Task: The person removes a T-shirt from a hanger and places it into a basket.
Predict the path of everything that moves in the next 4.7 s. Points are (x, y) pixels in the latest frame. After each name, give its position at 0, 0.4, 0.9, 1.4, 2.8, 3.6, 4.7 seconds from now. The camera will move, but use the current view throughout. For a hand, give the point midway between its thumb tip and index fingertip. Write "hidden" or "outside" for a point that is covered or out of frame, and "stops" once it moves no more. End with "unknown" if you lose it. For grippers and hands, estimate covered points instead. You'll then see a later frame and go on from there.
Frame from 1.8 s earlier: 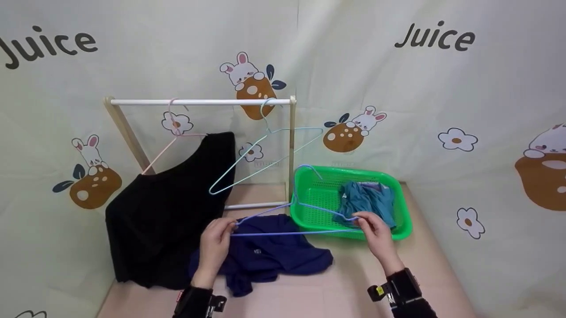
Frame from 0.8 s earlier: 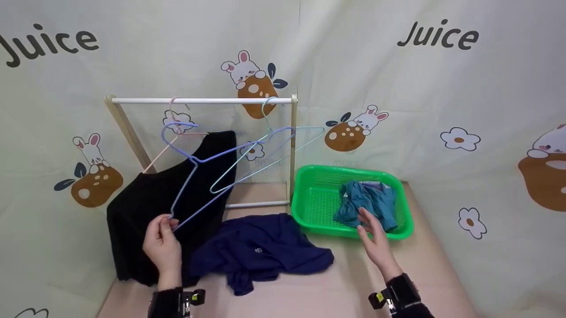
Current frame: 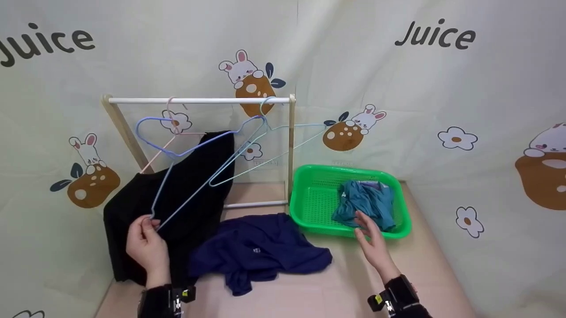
blue-purple hanger: (192, 167) (203, 161) (224, 146) (236, 147) stops
left hand: (145, 219) (151, 212) (170, 186) (180, 181) (196, 210) unknown
right hand: (353, 223) (353, 224) (338, 232) (312, 241) (277, 265) (277, 274) (290, 224)

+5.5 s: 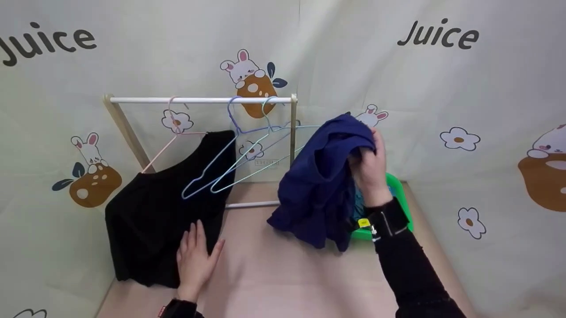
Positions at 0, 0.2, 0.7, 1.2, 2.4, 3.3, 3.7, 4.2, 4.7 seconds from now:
navy blue T-shirt: (323, 183) (333, 170) (350, 164) (343, 198) stops
black T-shirt: (166, 214) (166, 214) (166, 214) (166, 214) (166, 214) (166, 214) (166, 214) (182, 215) (181, 211)
left hand: (208, 233) (206, 234) (203, 236) (198, 233) (180, 197) (173, 150) (175, 143) (178, 143) (164, 137)
right hand: (357, 133) (372, 118) (377, 115) (351, 173) (349, 212) (340, 226) (334, 234) (326, 234) (324, 233)

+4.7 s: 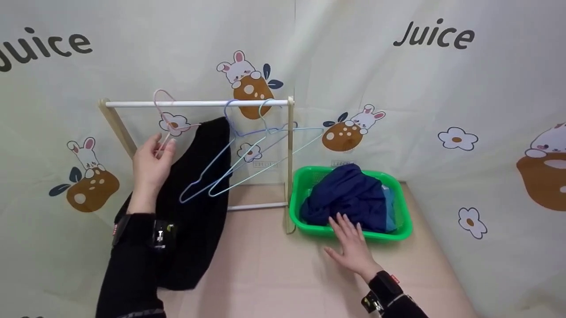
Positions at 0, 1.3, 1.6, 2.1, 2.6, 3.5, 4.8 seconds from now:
pink hanger: (178, 138) (188, 205) (194, 219) (205, 234) (225, 240) (250, 246) (245, 234)
black T-shirt: (180, 213) (190, 238) (193, 243) (203, 248) (212, 244) (233, 258) (243, 248)
left hand: (162, 140) (170, 207) (175, 221) (192, 234) (218, 240) (244, 243) (238, 228)
right hand: (324, 236) (321, 239) (320, 240) (313, 241) (300, 242) (298, 252) (323, 232)

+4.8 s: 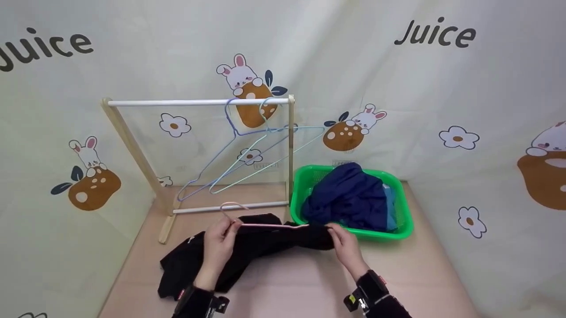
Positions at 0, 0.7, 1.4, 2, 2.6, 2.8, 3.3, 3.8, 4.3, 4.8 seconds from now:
pink hanger: (245, 231) (249, 229) (262, 235) (276, 229) (302, 225) (314, 219) (308, 221) (298, 222) (260, 192) (208, 174)
black T-shirt: (243, 246) (242, 250) (246, 258) (249, 254) (245, 252) stops
left hand: (238, 226) (238, 224) (263, 229) (242, 226) (223, 227) (222, 225) (229, 219) (230, 225) (190, 217) (141, 219)
right hand: (323, 231) (320, 230) (305, 239) (316, 238) (344, 238) (354, 237) (348, 236) (341, 231) (349, 222) (348, 225)

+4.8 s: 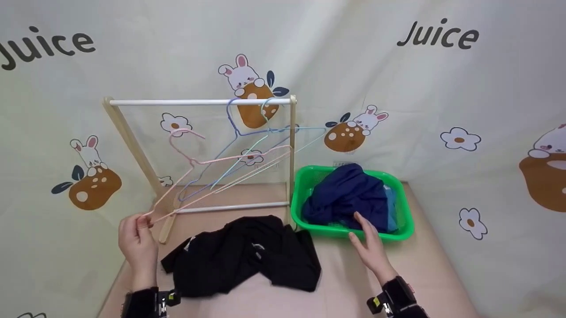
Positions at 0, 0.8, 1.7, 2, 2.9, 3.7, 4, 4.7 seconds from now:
pink hanger: (209, 174) (151, 173) (199, 143) (211, 142) (223, 148) stops
left hand: (142, 219) (104, 233) (135, 193) (142, 182) (163, 210) (217, 227) (226, 231) (237, 238)
right hand: (349, 226) (344, 230) (303, 253) (295, 257) (284, 268) (285, 274) (289, 276) (304, 235)

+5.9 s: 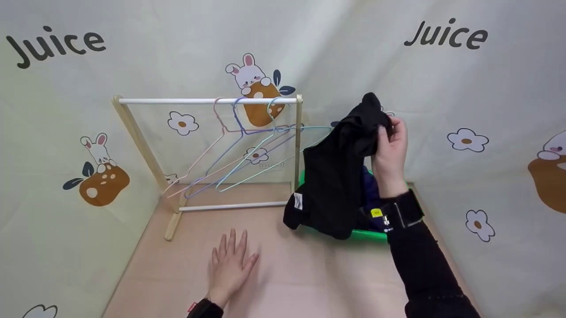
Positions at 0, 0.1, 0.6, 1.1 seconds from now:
black T-shirt: (337, 172) (342, 168) (342, 188) (338, 194)
right hand: (378, 125) (382, 122) (356, 168) (338, 212)

